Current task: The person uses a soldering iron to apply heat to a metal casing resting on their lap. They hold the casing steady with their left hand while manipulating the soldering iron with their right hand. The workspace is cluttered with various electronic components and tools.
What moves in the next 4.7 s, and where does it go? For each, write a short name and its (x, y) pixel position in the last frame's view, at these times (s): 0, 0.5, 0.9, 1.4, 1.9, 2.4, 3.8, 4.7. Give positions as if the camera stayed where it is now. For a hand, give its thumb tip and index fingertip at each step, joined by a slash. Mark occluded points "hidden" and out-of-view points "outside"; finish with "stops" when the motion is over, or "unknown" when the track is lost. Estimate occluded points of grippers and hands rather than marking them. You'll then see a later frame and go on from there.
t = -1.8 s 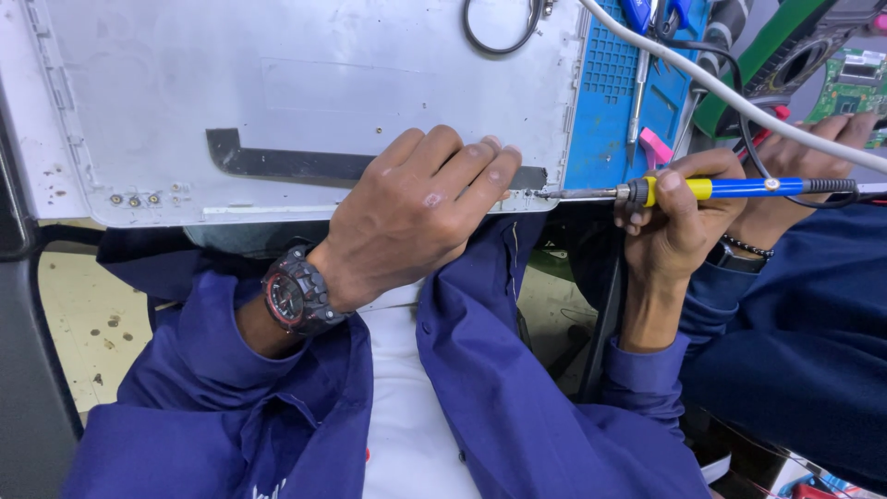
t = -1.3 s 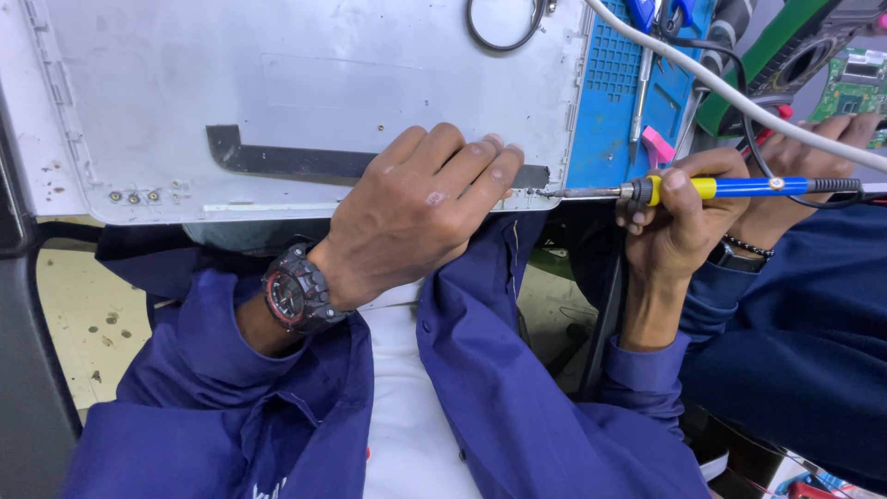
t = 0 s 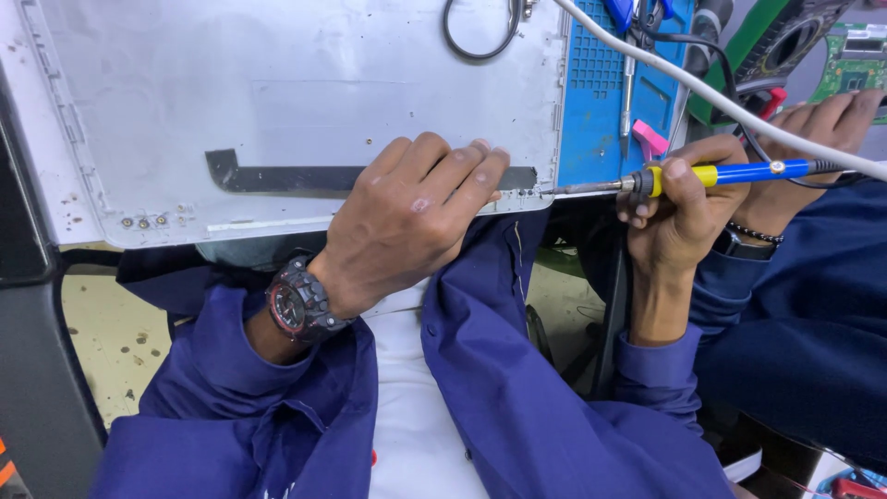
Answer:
blue and yellow soldering iron: (708, 176) (702, 178) (699, 179) (702, 177) (700, 178) (700, 179) (704, 177) (691, 191)
dark L-shaped plastic strip: (356, 179) (357, 178) (357, 178) (357, 177) (356, 177) (358, 178) (405, 204) (388, 209)
left hand: (491, 171)/(496, 154) (495, 171)/(497, 152) (495, 173)/(498, 152) (498, 172)/(498, 150) (497, 174)/(499, 152) (498, 174)/(499, 151) (533, 208)/(537, 174) (525, 206)/(527, 172)
right hand: (669, 156)/(676, 171) (662, 159)/(670, 171) (659, 158)/(668, 170) (661, 158)/(668, 171) (660, 159)/(666, 172) (657, 161)/(667, 171) (663, 176)/(652, 163) (650, 187)/(647, 175)

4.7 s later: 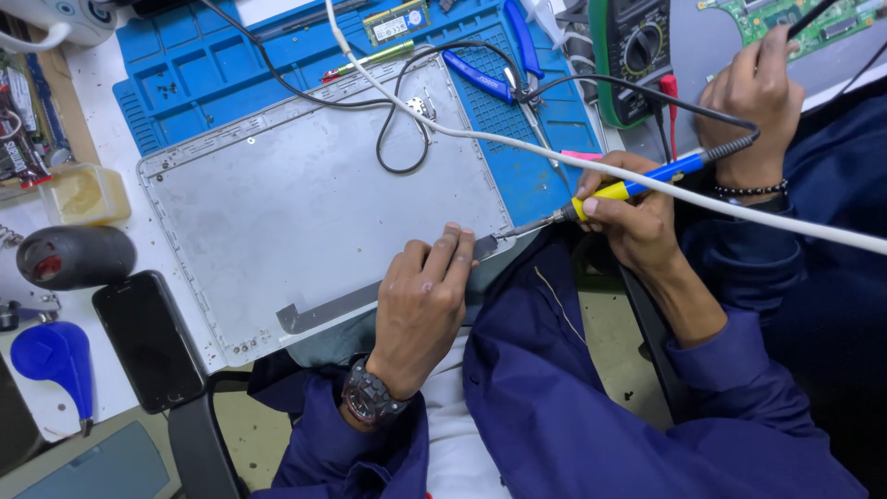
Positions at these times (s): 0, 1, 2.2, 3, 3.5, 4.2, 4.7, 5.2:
blue and yellow soldering iron: (626, 189) (625, 194) (623, 200) (621, 194) (643, 179) stops
right hand: (587, 200)/(587, 191) (579, 208)/(581, 196) (578, 211)/(581, 200) (578, 197)/(580, 193) (602, 184)/(611, 188) (599, 191)/(615, 195) (596, 191)/(605, 196) (601, 189)/(606, 195)

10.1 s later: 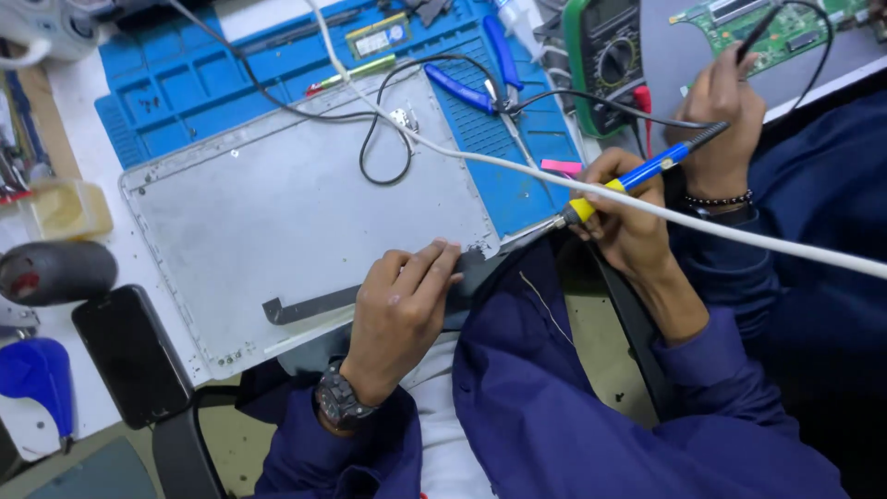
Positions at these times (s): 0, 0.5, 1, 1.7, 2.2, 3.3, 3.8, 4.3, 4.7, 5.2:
blue and yellow soldering iron: (618, 186) (612, 201) (618, 197) (614, 203) (609, 209) (600, 213) (608, 202) (616, 196) (619, 185) (614, 187)
dark L-shaped plastic strip: (356, 292) (359, 297) (335, 306) (360, 309) stops
left hand: (459, 270)/(457, 246) (457, 266)/(453, 245) (439, 263)/(431, 241) (456, 263)/(451, 243) (455, 264)/(449, 246) (453, 263)/(444, 247) (451, 263)/(446, 244) (458, 268)/(453, 245) stops
right hand: (585, 192)/(586, 190) (582, 198)/(573, 202) (588, 197)/(577, 204) (583, 202)/(573, 206) (575, 209)/(573, 210) (563, 214)/(561, 216) (575, 199)/(573, 205) (586, 197)/(576, 204) (595, 203)/(581, 190) (572, 209)/(573, 191)

